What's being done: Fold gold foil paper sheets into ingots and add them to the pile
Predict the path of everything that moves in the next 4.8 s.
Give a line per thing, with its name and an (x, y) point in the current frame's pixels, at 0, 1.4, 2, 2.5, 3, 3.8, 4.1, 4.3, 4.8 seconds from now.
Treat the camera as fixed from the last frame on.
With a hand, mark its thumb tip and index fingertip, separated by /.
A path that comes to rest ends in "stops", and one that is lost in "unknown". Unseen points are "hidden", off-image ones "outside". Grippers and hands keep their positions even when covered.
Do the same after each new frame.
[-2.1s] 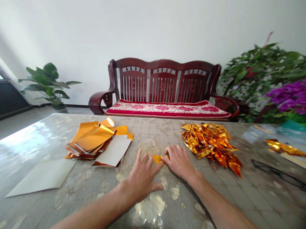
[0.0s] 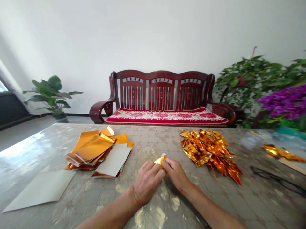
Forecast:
folded gold foil paper: (161, 161) (160, 174) (161, 175) (158, 166) (157, 163) stops
left hand: (163, 173)/(163, 177) (153, 154)/(153, 165) (159, 165)/(156, 168) (155, 161)/(152, 162) (154, 159)/(152, 162) (153, 157)/(152, 162) (154, 160)/(154, 165) (152, 158)/(152, 162) (154, 158)/(154, 162)
right hand: (161, 160)/(163, 169) (159, 166)/(160, 171) (159, 165)/(161, 171) (161, 163)/(159, 165) (161, 162)/(159, 159) (163, 160)/(163, 156) (164, 160)/(162, 156) stops

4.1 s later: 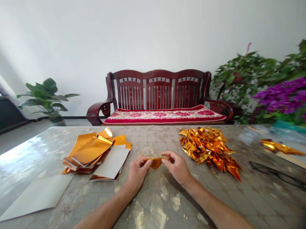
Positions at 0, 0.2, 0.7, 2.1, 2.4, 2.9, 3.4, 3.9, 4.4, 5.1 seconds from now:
folded gold foil paper: (155, 162) (155, 161) (155, 161) (157, 167) stops
left hand: (153, 160)/(153, 165) (151, 158)/(152, 162) (152, 158)/(153, 162) (151, 168)/(155, 165) (153, 168)/(156, 167) (152, 169)/(154, 168) (152, 167)/(156, 170) (151, 167)/(155, 171) (153, 167)/(157, 170) (154, 168)/(157, 170)
right hand: (163, 159)/(161, 156) (166, 156)/(161, 155) (164, 157)/(162, 157) (165, 165)/(162, 166) (165, 166)/(162, 167) (164, 166)/(159, 166) (164, 169)/(160, 168) (164, 165)/(161, 168) (164, 166)/(159, 169) (163, 167)/(158, 168)

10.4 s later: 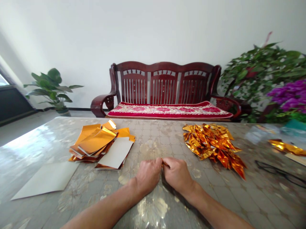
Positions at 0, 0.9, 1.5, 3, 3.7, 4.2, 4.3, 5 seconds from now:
folded gold foil paper: (163, 164) (160, 158) (159, 157) (161, 157) (160, 157) (161, 157) (161, 157) (157, 156)
left hand: (158, 166)/(159, 167) (154, 158)/(157, 160) (153, 157)/(157, 160) (154, 161)/(162, 159) (150, 161)/(162, 155) (155, 160)/(161, 156) (156, 160)/(161, 157) (150, 155)/(153, 151)
right hand: (165, 163)/(164, 170) (164, 160)/(159, 159) (167, 159)/(162, 161) (166, 156)/(163, 159) (166, 155)/(163, 158) (166, 155)/(163, 159) (166, 155)/(162, 158) (164, 160)/(159, 158)

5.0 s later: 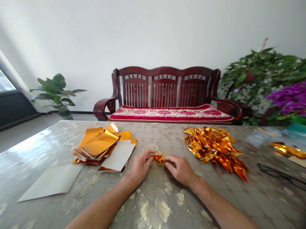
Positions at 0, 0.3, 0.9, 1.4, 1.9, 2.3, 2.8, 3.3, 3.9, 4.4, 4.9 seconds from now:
left hand: (152, 157)/(155, 153) (153, 159)/(156, 159) (156, 161)/(160, 162) (158, 161)/(163, 159) (160, 162)/(165, 161) (161, 162)/(166, 161) (158, 158)/(162, 157) (160, 155)/(158, 155) (151, 156)/(155, 149) (153, 157)/(156, 155) (155, 159)/(155, 157)
right hand: (166, 163)/(161, 161) (165, 162)/(160, 162) (165, 161)/(161, 160) (165, 159)/(162, 161) (163, 157)/(162, 158) (164, 159)/(163, 161) (166, 156)/(164, 160) (171, 162)/(163, 157) stops

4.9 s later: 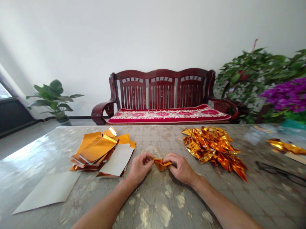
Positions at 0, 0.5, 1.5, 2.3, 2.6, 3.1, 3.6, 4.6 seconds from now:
left hand: (154, 162)/(154, 160) (150, 160)/(152, 160) (152, 164)/(158, 163) (155, 164)/(157, 166) (155, 165)/(157, 168) (159, 168)/(162, 170) (158, 166)/(163, 166) (161, 169)/(164, 164)
right hand: (171, 166)/(163, 165) (167, 167)/(161, 164) (165, 168)/(162, 168) (168, 167)/(162, 166) (166, 168)/(162, 168) (165, 165)/(161, 166) (166, 165)/(162, 169) (167, 163)/(164, 168)

